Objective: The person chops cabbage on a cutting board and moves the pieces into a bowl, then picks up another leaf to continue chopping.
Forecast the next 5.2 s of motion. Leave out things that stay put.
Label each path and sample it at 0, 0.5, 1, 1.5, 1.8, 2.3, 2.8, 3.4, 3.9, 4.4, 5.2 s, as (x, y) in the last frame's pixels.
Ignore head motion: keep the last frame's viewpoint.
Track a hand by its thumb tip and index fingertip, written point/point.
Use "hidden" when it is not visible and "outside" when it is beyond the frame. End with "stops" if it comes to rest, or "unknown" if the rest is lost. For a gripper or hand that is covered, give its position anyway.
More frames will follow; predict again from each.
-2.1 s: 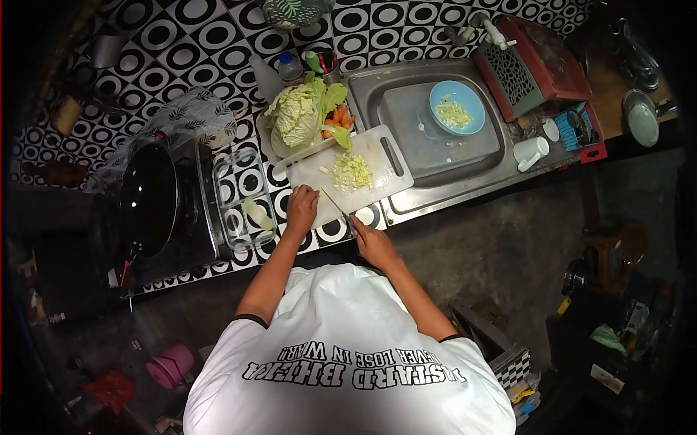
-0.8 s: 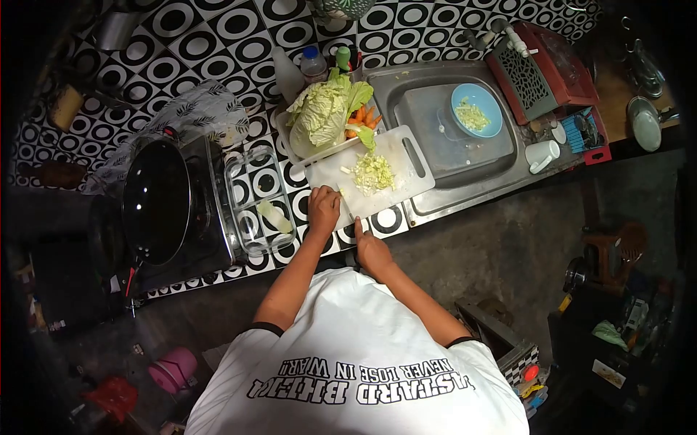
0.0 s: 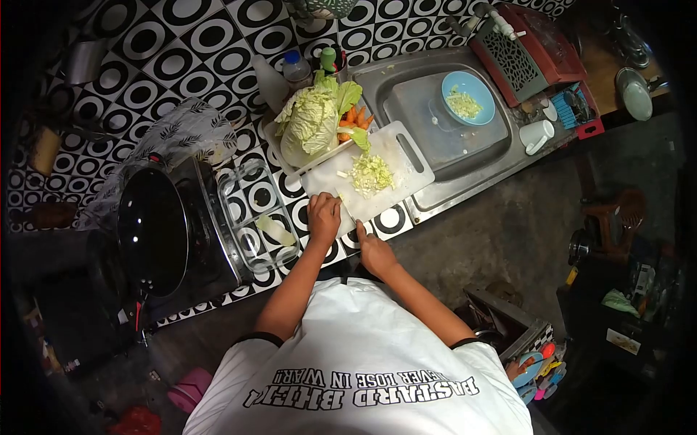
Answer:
kitchen knife: (353, 217) (345, 205) (358, 195) (352, 206) (349, 216) (347, 218) (347, 217) (348, 218) (349, 219) (341, 204) (347, 207)
left hand: (338, 206)/(339, 202) (337, 205)/(337, 202) (338, 203)/(336, 201) (334, 207)/(332, 199) (336, 215)/(336, 204) (331, 216)/(336, 202) stops
right hand: (366, 248)/(362, 220) (355, 234)/(354, 206) (373, 230)/(369, 201) (369, 240)/(364, 212) (365, 249)/(361, 222) (362, 251)/(359, 225) (362, 249)/(358, 223) (360, 250)/(358, 223) (361, 250)/(359, 222) (352, 233)/(350, 207) (363, 240)/(360, 216)

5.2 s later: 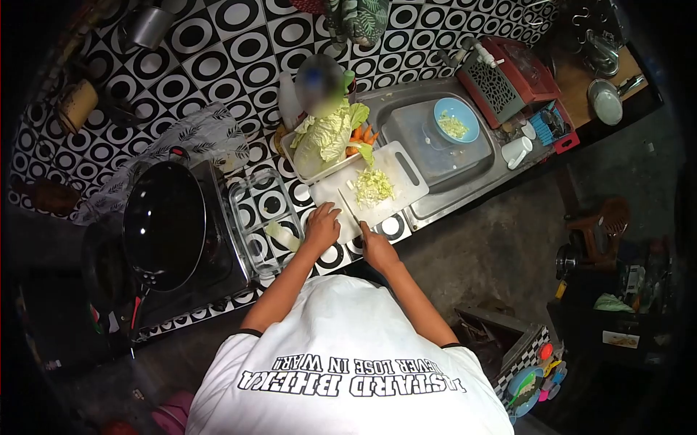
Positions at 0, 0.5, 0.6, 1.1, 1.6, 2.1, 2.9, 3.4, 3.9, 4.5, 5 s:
kitchen knife: (353, 214) (349, 221) (349, 220) (348, 222) (347, 225) (347, 223) (349, 216) (369, 209) (391, 198) (398, 198) (393, 210)
left hand: (336, 223)/(339, 211) (335, 226)/(339, 212) (335, 226)/(339, 212) (335, 227)/(339, 212) (336, 227)/(339, 213) (335, 227)/(339, 213) (336, 229)/(335, 210) (331, 227)/(331, 212) (345, 196)/(345, 183) (346, 195)/(342, 189) (349, 203)/(346, 200)
right hand: (368, 244)/(365, 223) (363, 249)/(360, 228) (363, 250)/(360, 228) (361, 253)/(359, 226) (357, 258)/(358, 231) (357, 252)/(356, 226) (370, 245)/(362, 220) (385, 238)/(380, 214) (405, 223)/(400, 205) (415, 219)/(410, 205) (413, 228)/(406, 215)

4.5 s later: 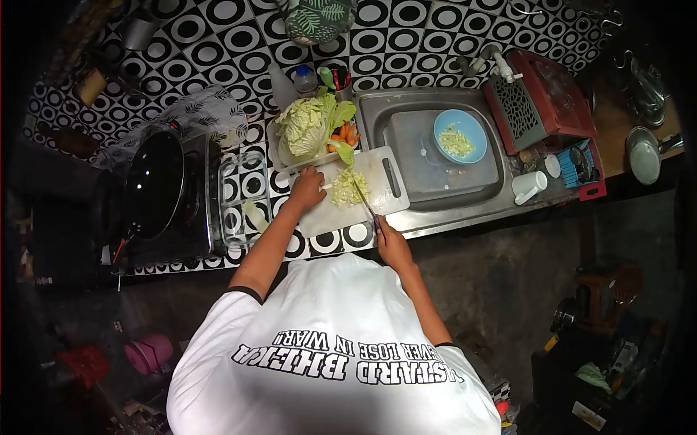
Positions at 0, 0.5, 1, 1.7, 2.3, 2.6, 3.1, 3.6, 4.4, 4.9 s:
kitchen knife: (368, 207) (360, 217) (348, 217) (342, 219) (326, 215) (324, 212) (326, 216) stops
small white cabbage stem piece: (326, 187) (327, 194) (311, 198) (313, 202) (310, 201) (312, 205) stops
left hand: (322, 191)/(319, 184) (322, 200)/(319, 196) (314, 201)/(311, 190) (314, 206)/(313, 200) stops
right hand: (380, 232)/(379, 216) (376, 241)/(373, 225) (364, 241)/(361, 223) (354, 246)/(354, 229) (336, 240)/(338, 223) (334, 237)/(336, 217) (338, 241)/(335, 219) (342, 247)/(336, 222) (337, 240)/(335, 221) (336, 243)/(335, 224)

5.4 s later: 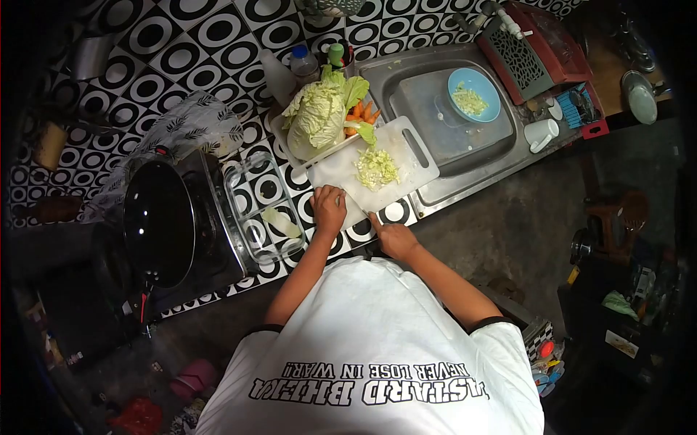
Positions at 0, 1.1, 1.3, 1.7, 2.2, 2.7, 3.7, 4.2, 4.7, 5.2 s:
right hand: (385, 238)/(372, 210) (379, 228)/(377, 203) (377, 226)/(375, 204) (374, 229)/(370, 206) (374, 233)/(368, 209) (375, 238)/(369, 215) (374, 241)/(369, 216) (375, 245)/(369, 217) (373, 241)/(367, 214) (366, 232)/(362, 204)

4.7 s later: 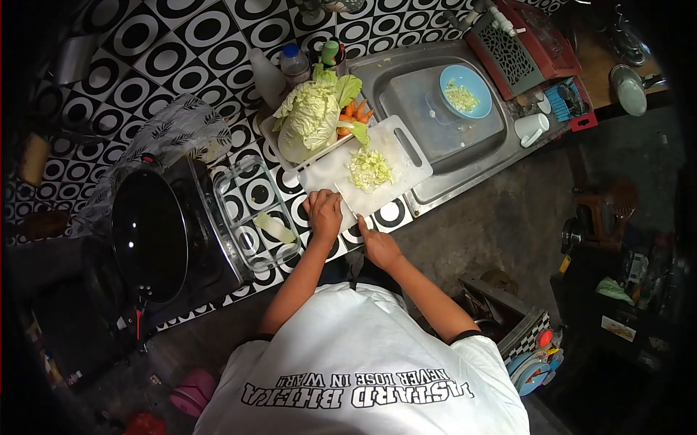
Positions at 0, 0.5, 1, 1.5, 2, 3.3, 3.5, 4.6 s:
kitchen knife: (354, 213) (348, 203) (343, 195) (354, 206) (349, 206) (348, 212) (347, 212) (347, 207)
right hand: (370, 242)/(362, 215) (362, 233)/(356, 206) (357, 225)/(352, 197) (368, 237)/(364, 209) (363, 234)/(360, 211) (360, 240)/(356, 216) (360, 242)/(356, 216) (361, 239)/(356, 209)

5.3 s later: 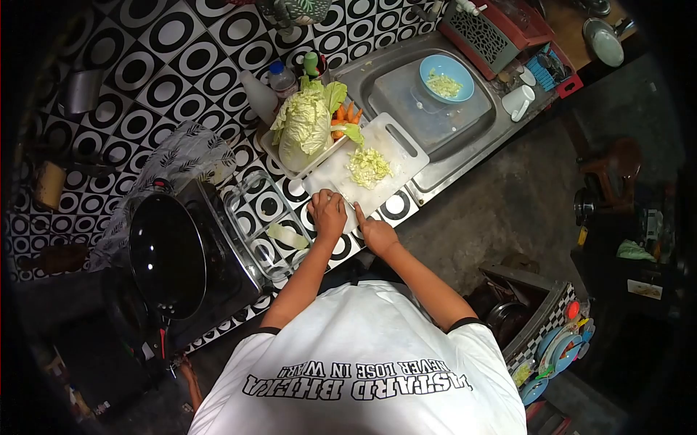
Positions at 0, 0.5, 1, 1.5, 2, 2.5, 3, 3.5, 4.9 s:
right hand: (367, 230)/(358, 202) (361, 223)/(353, 196) (379, 234)/(370, 210) (365, 222)/(372, 228) (360, 220)/(365, 228) stops

